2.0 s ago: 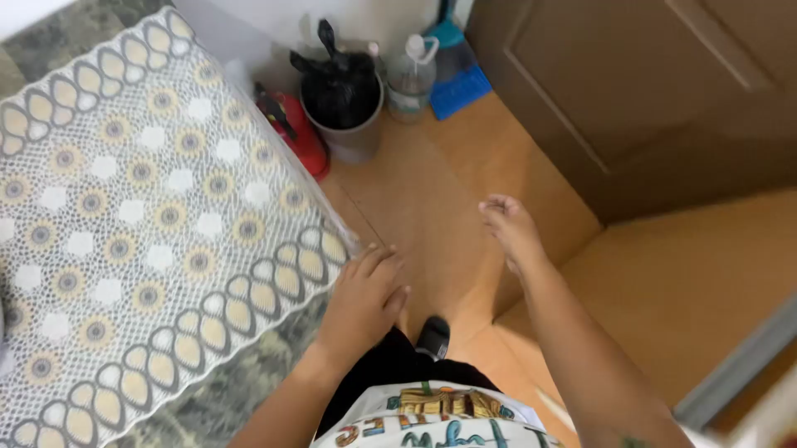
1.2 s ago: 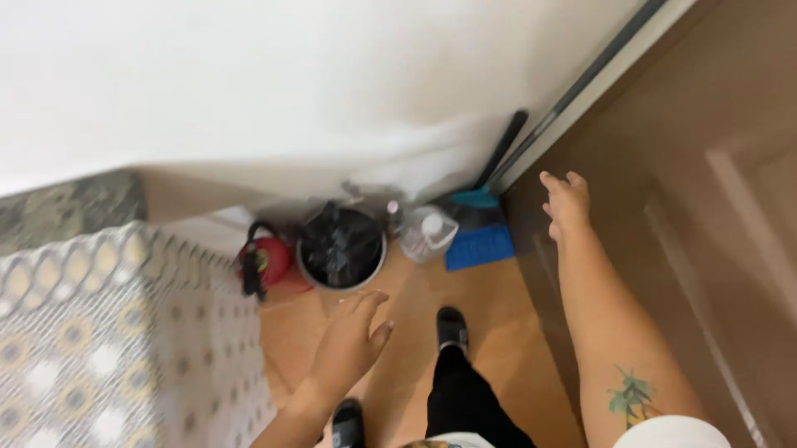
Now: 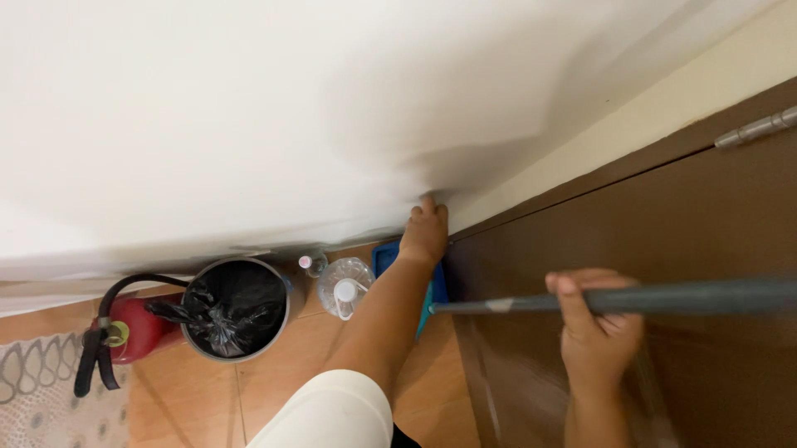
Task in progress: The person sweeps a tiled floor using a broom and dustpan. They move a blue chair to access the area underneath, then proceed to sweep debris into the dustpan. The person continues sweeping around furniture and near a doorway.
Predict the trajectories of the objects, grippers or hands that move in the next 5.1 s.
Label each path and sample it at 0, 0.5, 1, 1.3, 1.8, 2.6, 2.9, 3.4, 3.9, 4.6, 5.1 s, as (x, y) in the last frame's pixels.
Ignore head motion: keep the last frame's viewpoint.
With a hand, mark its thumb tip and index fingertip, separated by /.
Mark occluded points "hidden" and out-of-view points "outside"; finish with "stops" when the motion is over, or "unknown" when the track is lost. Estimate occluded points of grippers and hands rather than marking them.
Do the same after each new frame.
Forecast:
grey and teal broom: (523, 304) (535, 362) outside outside outside outside outside outside hidden hidden hidden
blue long-handled dustpan: (389, 259) (409, 339) (387, 381) (335, 382) outside outside outside outside outside outside outside
left hand: (446, 240)/(440, 215) (460, 312)/(453, 296) outside outside outside outside outside outside outside outside outside
right hand: (560, 279)/(575, 285) (581, 309)/(596, 330) (406, 358)/(426, 369) outside outside outside unknown

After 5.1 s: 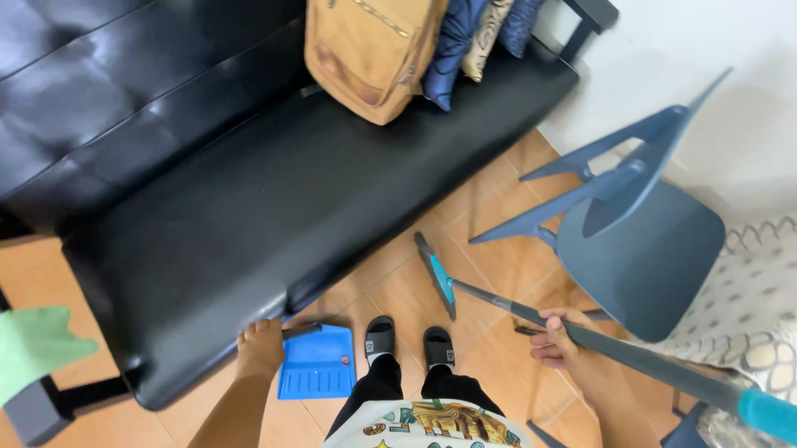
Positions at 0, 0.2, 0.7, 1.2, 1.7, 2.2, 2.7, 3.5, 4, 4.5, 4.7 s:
grey and teal broom: (517, 309) (537, 328) (564, 390) (595, 395) (577, 431) outside outside outside outside outside outside
blue plastic chair: (629, 230) (629, 230) (648, 235) (641, 237) (576, 262) (552, 271) (506, 345) (491, 386) outside outside outside
left hand: (274, 334)/(278, 325) (375, 288)/(359, 259) (676, 196)/(632, 173) (622, 211)/(634, 188) (549, 316)/(534, 289) (521, 275)/(528, 251) outside outside outside outside outside
right hand: (553, 320)/(544, 321) (574, 362)/(567, 350) outside outside outside outside outside outside outside outside outside

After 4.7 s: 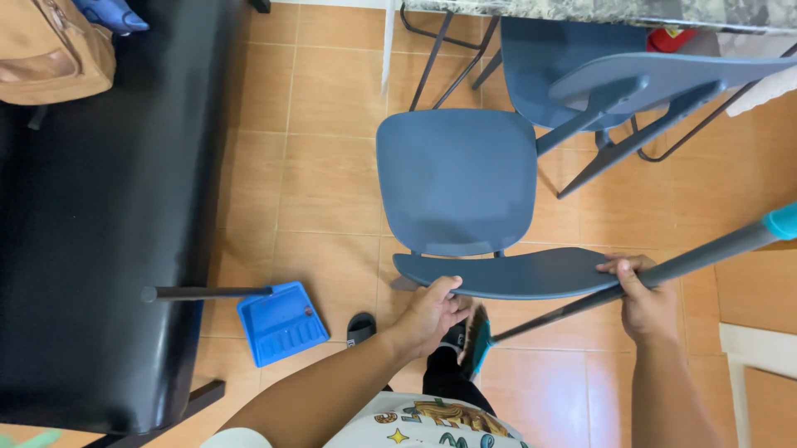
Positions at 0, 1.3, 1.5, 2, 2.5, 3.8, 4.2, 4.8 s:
grey and teal broom: (585, 304) (645, 215) (614, 254) (383, 266) (288, 112) (332, 106) (287, 88) (267, 109)
blue plastic chair: (458, 199) (499, 153) (504, 143) (498, 128) stops
left hand: (455, 280)/(458, 279) (549, 197)/(553, 195) (552, 189)/(556, 191) (319, 185)/(346, 172) (232, 157)/(246, 150) (291, 190)/(301, 185) (267, 167)/(275, 161) (280, 193)/(278, 194)
right hand: (619, 264)/(615, 271) (686, 189)/(702, 166) (638, 250)/(633, 238) (385, 250)/(393, 246) (285, 156)/(289, 151) (310, 158)/(336, 143) (277, 147)/(284, 145) (273, 164)/(279, 156)

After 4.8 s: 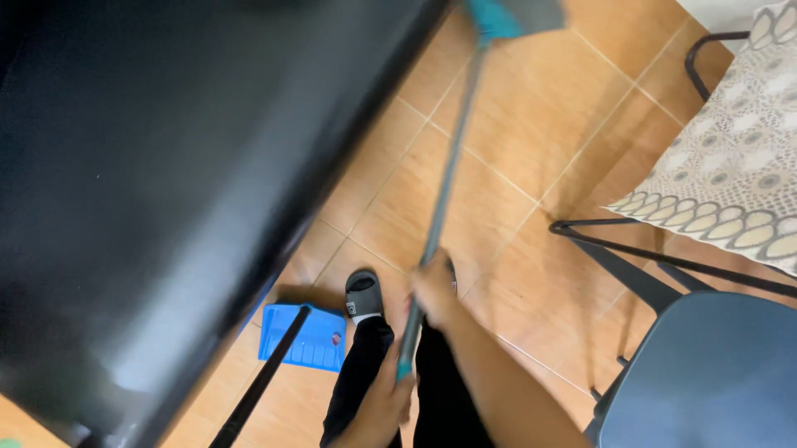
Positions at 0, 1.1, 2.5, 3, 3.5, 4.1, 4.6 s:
grey and teal broom: (451, 168) (439, 138) (511, 236) (483, 265) (466, 328) (446, 400) (490, 357)
blue long-handled dustpan: (303, 336) (303, 336) (303, 336) (303, 336) (306, 327) (316, 357) (312, 363)
left hand: (412, 377)/(402, 341) (445, 326)/(443, 329) (480, 427)/(472, 400) outside (187, 446)/(186, 432) outside outside
right hand: (414, 270)/(426, 256) (427, 239)/(448, 220) (530, 394)/(544, 351) (496, 368)/(506, 357) unknown

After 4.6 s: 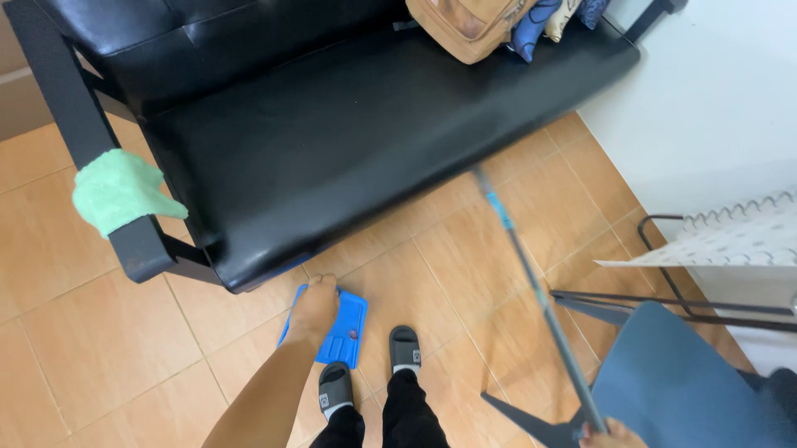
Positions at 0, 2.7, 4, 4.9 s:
grey and teal broom: (539, 292) (498, 296) (427, 301) outside
blue long-handled dustpan: (339, 326) (319, 330) (234, 399) (204, 443)
left hand: (332, 292)/(331, 286) (333, 336)/(332, 323) outside outside
right hand: (583, 418)/(586, 415) (598, 416)/(595, 396) (564, 327)/(556, 332) outside

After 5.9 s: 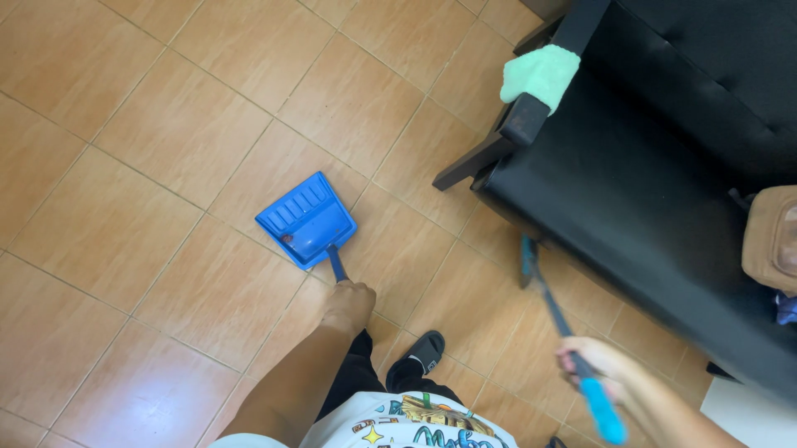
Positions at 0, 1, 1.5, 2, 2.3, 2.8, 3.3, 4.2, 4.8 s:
grey and teal broom: (553, 307) (446, 141) (380, 36) outside (443, 6) (439, 25) outside outside outside
blue long-handled dustpan: (306, 223) (247, 156) (281, 91) outside outside outside outside outside outside
left hand: (359, 301)/(360, 300) (280, 219)/(279, 218) (277, 153)/(273, 154) (285, 22)/(281, 24) outside outside outside outside outside
right hand: (558, 352)/(573, 361) (419, 174)/(421, 179) (356, 63)/(362, 62) outside outside/(411, 1) (400, 38)/(400, 36) outside outside outside

